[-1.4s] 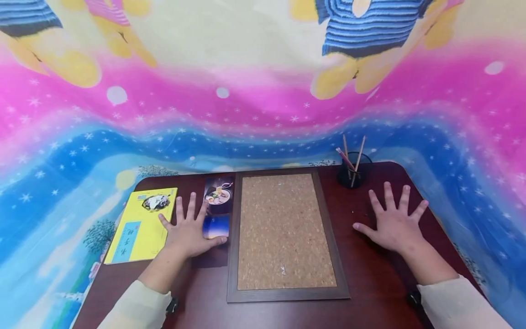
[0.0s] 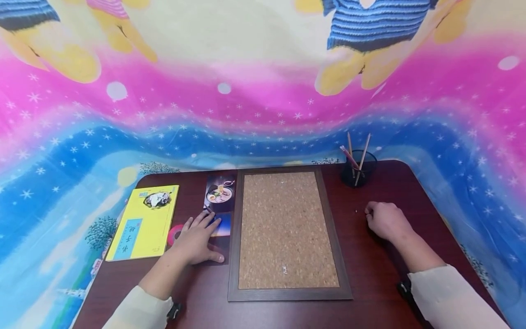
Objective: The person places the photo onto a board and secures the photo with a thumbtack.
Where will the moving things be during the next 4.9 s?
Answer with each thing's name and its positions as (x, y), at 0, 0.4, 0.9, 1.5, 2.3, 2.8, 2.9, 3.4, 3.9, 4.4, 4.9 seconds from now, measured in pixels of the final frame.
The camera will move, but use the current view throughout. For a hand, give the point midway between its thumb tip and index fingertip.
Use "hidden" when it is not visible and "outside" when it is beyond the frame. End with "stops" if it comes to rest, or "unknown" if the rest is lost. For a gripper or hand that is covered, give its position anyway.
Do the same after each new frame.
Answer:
sunset landscape photo: (213, 239) (213, 240) (212, 231) (217, 219) (234, 210) (244, 204) (245, 203) (253, 201) (259, 199) (263, 197) (263, 197)
small thumbtack: hidden (366, 212) (363, 212) (352, 206) (331, 199) (322, 194) (320, 193) (312, 192) (306, 190) (301, 189) (294, 187)
left hand: (224, 239) (224, 240) (223, 229) (230, 218) unknown
right hand: (370, 215) (370, 213) (367, 213) (356, 206) (335, 197) (326, 194) (324, 193) (315, 192) (309, 191) (305, 190) (297, 187)

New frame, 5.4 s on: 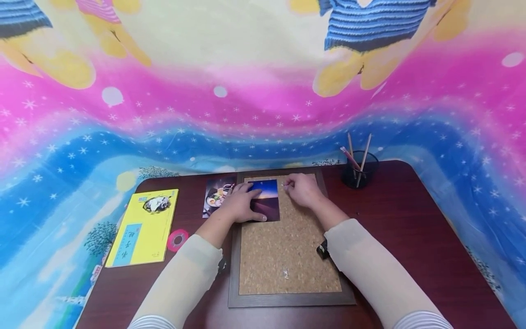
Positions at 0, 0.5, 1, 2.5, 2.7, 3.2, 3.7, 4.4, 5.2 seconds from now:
small thumbtack: (284, 186) (272, 182) (265, 182) stops
right hand: (289, 187) (274, 183) (267, 181) (263, 183) (263, 182) (263, 179) (263, 179) (262, 180) (270, 178)

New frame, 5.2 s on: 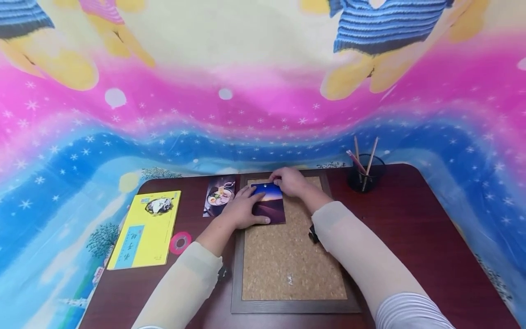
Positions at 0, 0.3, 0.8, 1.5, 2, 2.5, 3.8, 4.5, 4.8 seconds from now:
ramen bowl photo: (219, 196) (219, 196) (219, 196) (219, 196) (219, 196) (222, 197) (221, 202) (222, 206) (223, 208)
left hand: (270, 206) (269, 205) (258, 197) (241, 195) (241, 196) (236, 199) (222, 206) (222, 212) (223, 212)
right hand: (274, 181) (284, 182) (306, 187) (344, 195) (360, 207) (363, 218) stops

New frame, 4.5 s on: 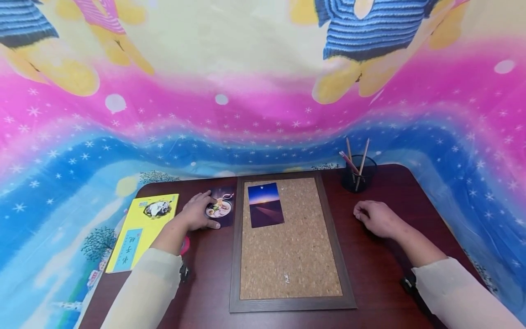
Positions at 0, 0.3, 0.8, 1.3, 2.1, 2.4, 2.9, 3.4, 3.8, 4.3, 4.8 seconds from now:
ramen bowl photo: (219, 207) (220, 208) (217, 209) (215, 205) (225, 209) (234, 214) (248, 221) (263, 228) (272, 235) (287, 244) (297, 249)
small thumbtack: (356, 216) (356, 216) (354, 216) (352, 216) (345, 215) (341, 217) (334, 219) (328, 222) (324, 223) (321, 223) (314, 222)
left hand: (220, 214) (220, 214) (218, 209) (218, 206) (229, 211) (236, 215) (251, 223) (265, 231) (274, 237) (288, 245) (298, 251)
right hand: (360, 215) (361, 216) (358, 217) (356, 216) (350, 216) (346, 217) (338, 220) (331, 223) (328, 225) (324, 225) (317, 222)

